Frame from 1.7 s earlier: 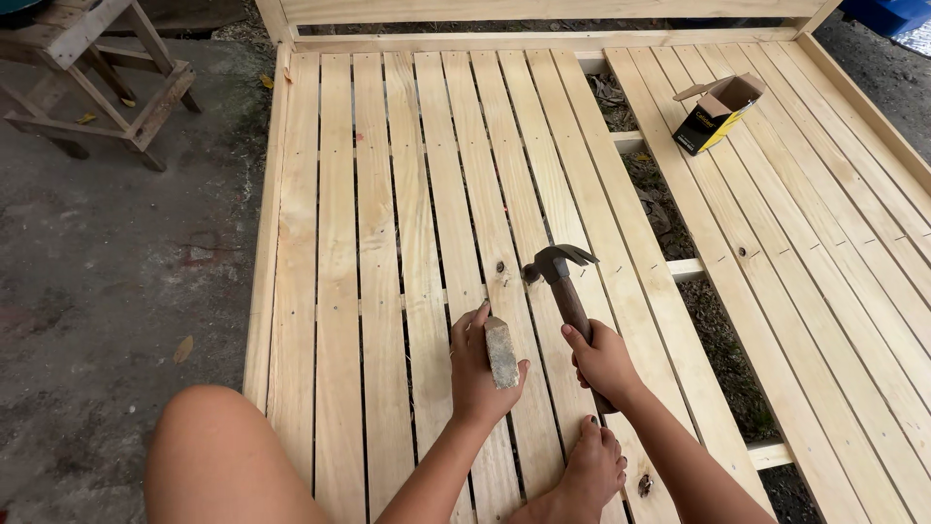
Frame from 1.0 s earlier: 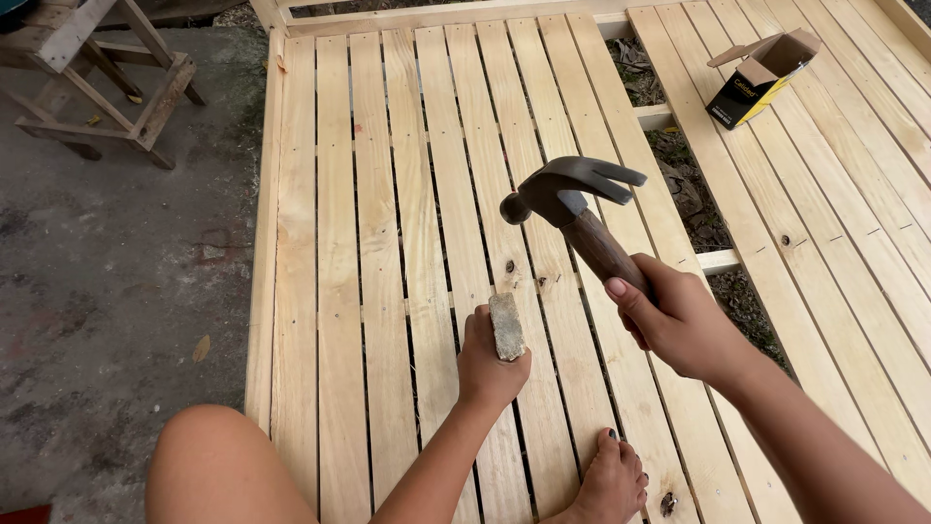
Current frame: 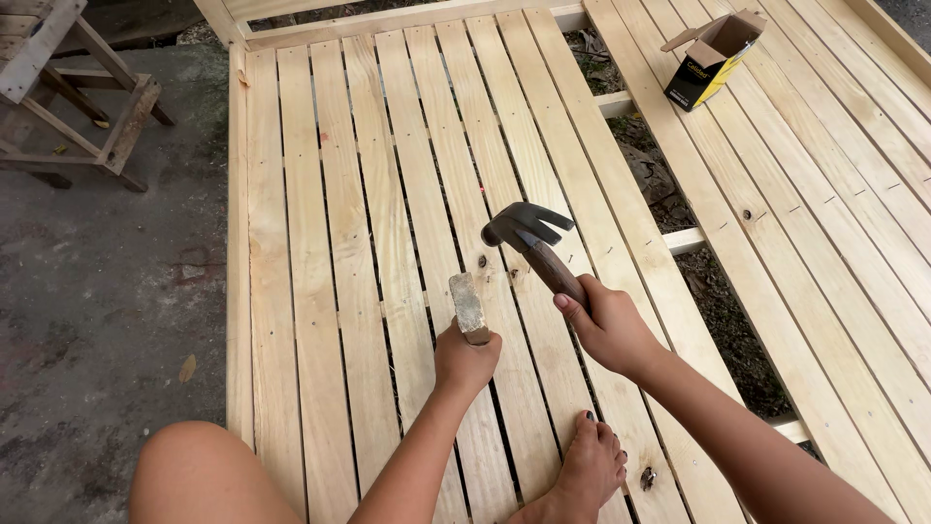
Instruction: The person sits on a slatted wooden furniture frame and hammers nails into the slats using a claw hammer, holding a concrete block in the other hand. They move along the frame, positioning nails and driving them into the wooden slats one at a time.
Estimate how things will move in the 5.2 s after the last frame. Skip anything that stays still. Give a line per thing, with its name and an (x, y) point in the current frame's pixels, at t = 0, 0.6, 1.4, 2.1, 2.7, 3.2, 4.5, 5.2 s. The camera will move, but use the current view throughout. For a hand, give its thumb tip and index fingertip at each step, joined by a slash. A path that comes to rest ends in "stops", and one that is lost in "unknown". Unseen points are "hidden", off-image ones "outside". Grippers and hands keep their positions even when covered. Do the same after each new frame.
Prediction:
claw hammer with wooden handle: (544, 259) (564, 267) (538, 292) (582, 301) (582, 268) (572, 225) (610, 196) (568, 267)
tapered wooden wedge block: (468, 309) (468, 307) (471, 287) (454, 303) (498, 285) (517, 282) (489, 291) (496, 281)
left hand: (491, 334)/(481, 332) (490, 334)/(479, 331) (491, 324)/(459, 297) (497, 316)/(470, 282) (527, 313)/(500, 282) (536, 315)/(512, 278) (524, 326)/(491, 299) (525, 322)/(489, 279)
right hand: (558, 298)/(572, 306) (552, 304)/(562, 292) (542, 301)/(546, 328) (571, 318)/(574, 337) (576, 289)/(582, 313) (631, 255)/(660, 252) (643, 249)/(649, 277) (575, 290)/(591, 308)

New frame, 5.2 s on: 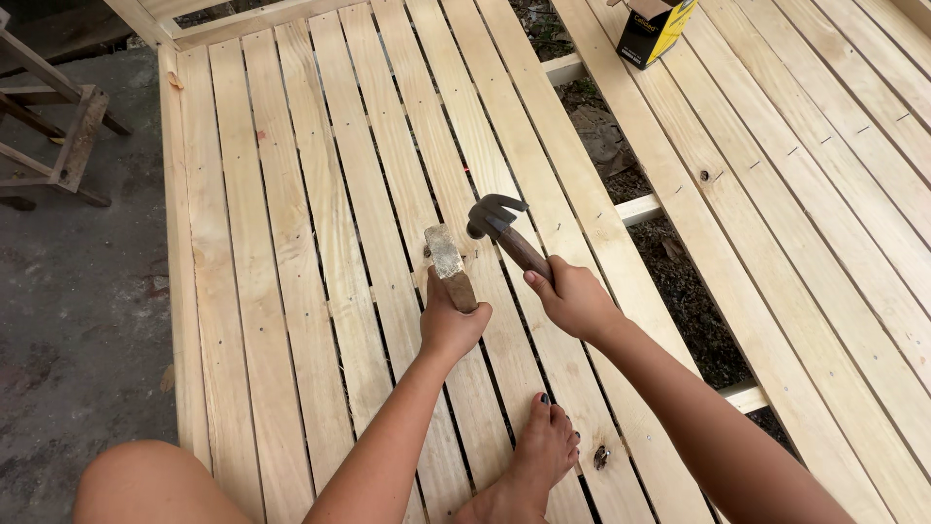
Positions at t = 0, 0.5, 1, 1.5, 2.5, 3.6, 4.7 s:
claw hammer with wooden handle: (518, 247) (540, 223) (557, 143) (509, 238) (511, 267) (517, 254) (606, 253)
tapered wooden wedge block: (449, 268) (449, 266) (449, 267) (450, 269) (449, 269) (447, 268) (308, 168)
left hand: (482, 307)/(444, 266) (486, 306)/(456, 275) (486, 308)/(458, 279) (489, 305)/(460, 274) (489, 304)/(459, 275) (490, 303)/(459, 273) (400, 157)/(361, 141)
right hand: (525, 271)/(546, 287) (529, 262)/(541, 269) (557, 195)/(559, 221) (514, 254)/(531, 276) (510, 277)/(533, 295) (527, 284)/(547, 302) (578, 265)/(581, 276)

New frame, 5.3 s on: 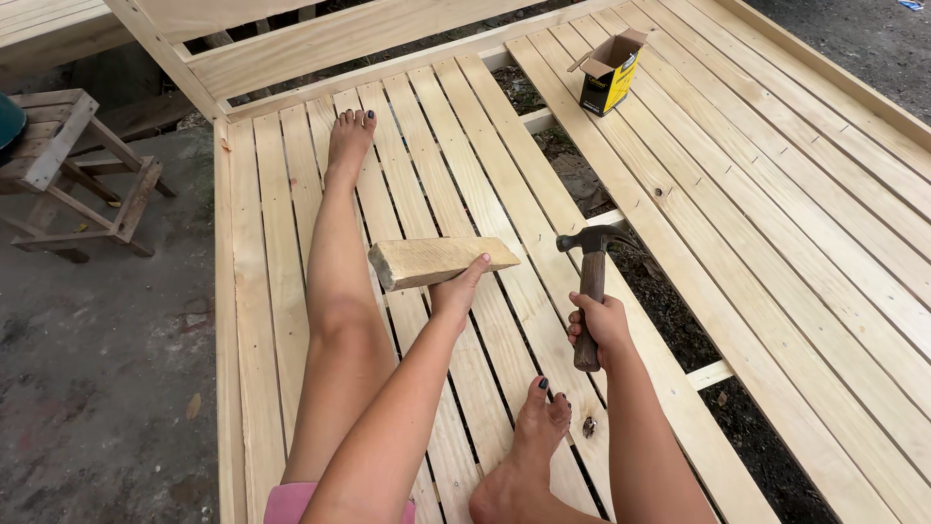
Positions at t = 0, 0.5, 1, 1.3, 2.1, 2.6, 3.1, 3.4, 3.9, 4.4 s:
claw hammer with wooden handle: (592, 275) (657, 214) (688, 198) (640, 230) (535, 273) (548, 275) (540, 271) (545, 265) (543, 286) (641, 288)
tapered wooden wedge block: (436, 261) (540, 250) (580, 239) (579, 242) (516, 208) stops
left hand: (486, 258)/(465, 253) (560, 280)/(535, 260) (585, 275)/(556, 254) (582, 276)/(552, 254) (520, 323)/(518, 302) (523, 318)/(513, 294) (521, 327)/(522, 304) (521, 321)/(519, 306) (509, 315)/(502, 303) (507, 277)/(485, 255)
right hand: (573, 296)/(578, 304) (661, 244)/(656, 271) (687, 239)/(683, 266) (645, 268)/(662, 303) (529, 295)/(543, 307) (542, 302)/(547, 316) (537, 295)/(549, 312) (537, 293)/(555, 303) (540, 308)/(558, 318) (615, 324)/(625, 326)

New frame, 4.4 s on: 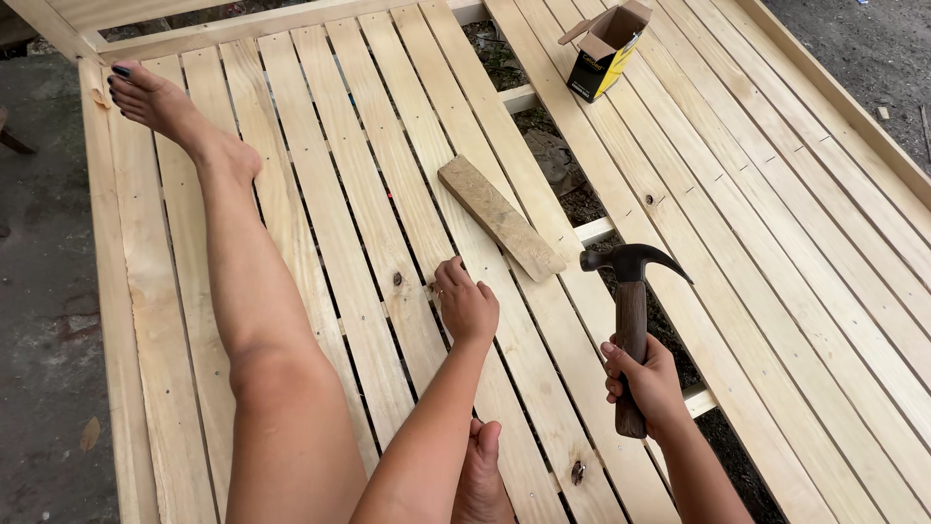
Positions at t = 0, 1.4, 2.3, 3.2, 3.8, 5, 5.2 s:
claw hammer with wooden handle: (631, 309) (696, 282) (637, 276) (558, 272) (545, 273) (649, 318) (637, 305)
tapered wooden wedge block: (500, 218) (535, 260) (551, 270) (513, 289) (527, 280) (603, 356) (518, 335)
left hand: (479, 281)/(455, 256) (539, 292)/(518, 261) (548, 294)/(524, 271) (526, 342)/(473, 282) (524, 332)/(466, 278) (612, 321)/(584, 291) (552, 315)/(519, 293)
right hand: (603, 348)/(611, 348) (700, 346)/(690, 354) (661, 342)/(686, 345) (561, 301)/(572, 298) (551, 300)/(569, 303) (642, 334)/(629, 347) (631, 329)/(622, 343)

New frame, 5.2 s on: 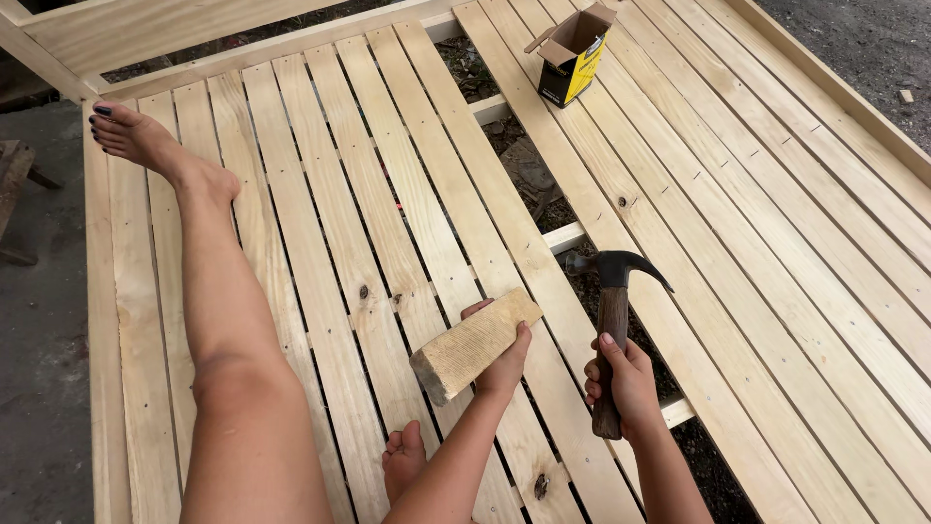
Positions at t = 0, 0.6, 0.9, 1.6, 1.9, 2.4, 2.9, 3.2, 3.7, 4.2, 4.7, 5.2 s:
claw hammer with wooden handle: (612, 311) (708, 333) (854, 317) (870, 277) (733, 285) (693, 261) (592, 259) (563, 259) (563, 244) (572, 260) (692, 349) (704, 335)
tapered wooden wedge block: (473, 345) (590, 284) (592, 280) (586, 279) (583, 281) (575, 288) (575, 288) (575, 288) (575, 288) (575, 288) (578, 269) (569, 252)
left hand: (527, 323)/(494, 302) (576, 297)/(552, 280) (576, 297)/(552, 278) (572, 297)/(547, 280) (568, 294)/(542, 278) (520, 304)/(501, 276) (495, 289)/(478, 262) (492, 292)/(479, 263) (492, 291)/(480, 259) (497, 294)/(485, 262) (599, 293)/(552, 237) (565, 270)/(537, 238)
right hand: (606, 336)/(599, 351) (727, 390)/(735, 396) (766, 383)/(772, 383) (799, 353)/(788, 349) (740, 352)/(745, 371) (678, 307)/(669, 317) (608, 315)/(618, 299) (570, 295)/(584, 285) (578, 281)/(593, 281) (585, 308)/(587, 311) (651, 388)/(662, 381) (657, 361)/(666, 358)

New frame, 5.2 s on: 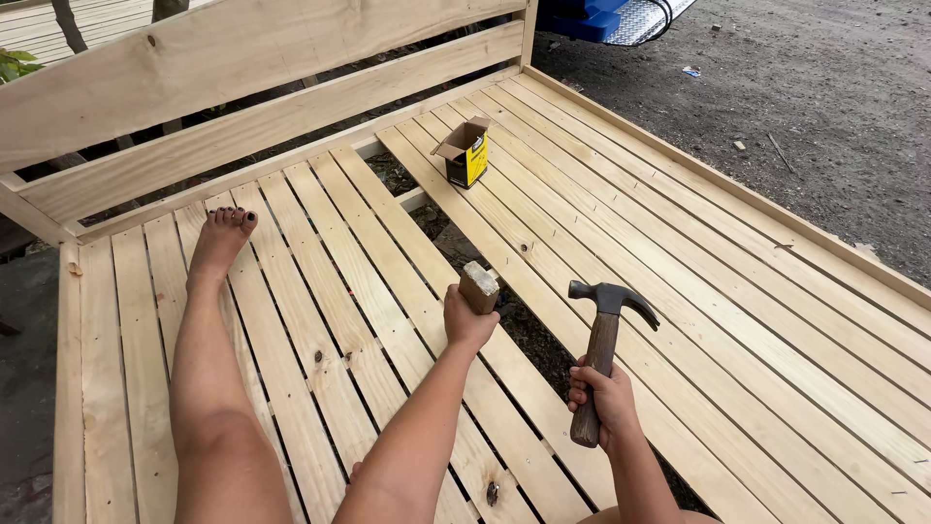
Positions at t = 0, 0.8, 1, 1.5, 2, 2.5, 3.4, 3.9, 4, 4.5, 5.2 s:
claw hammer with wooden handle: (604, 338) (636, 317) (633, 320) (649, 337) (621, 343) (639, 364) (628, 335) (589, 216) (602, 178) (605, 197) (579, 304)
tapered wooden wedge block: (479, 288) (504, 220) (520, 244) (536, 190) (601, 127) (554, 126) (498, 178) (520, 182) (520, 181) (521, 188) (517, 196)
left hand: (493, 313)/(466, 291) (526, 239)/(483, 202) (538, 260)/(505, 224) (543, 215)/(513, 181) (609, 176)/(589, 136) (560, 171)/(541, 146) (513, 235)/(504, 213) (536, 244)/(524, 221) (535, 243)/(522, 221) (534, 248)/(522, 224) (505, 258)/(517, 219)
right hand: (574, 367)/(582, 364) (602, 342)/(609, 340) (600, 344)/(606, 340) (618, 360)/(622, 356) (579, 377)/(591, 367) (603, 387)/(609, 383) (598, 355)/(604, 361) (589, 245)/(603, 260) (594, 202)/(602, 216) (586, 222)/(602, 235) (560, 321)/(558, 337)

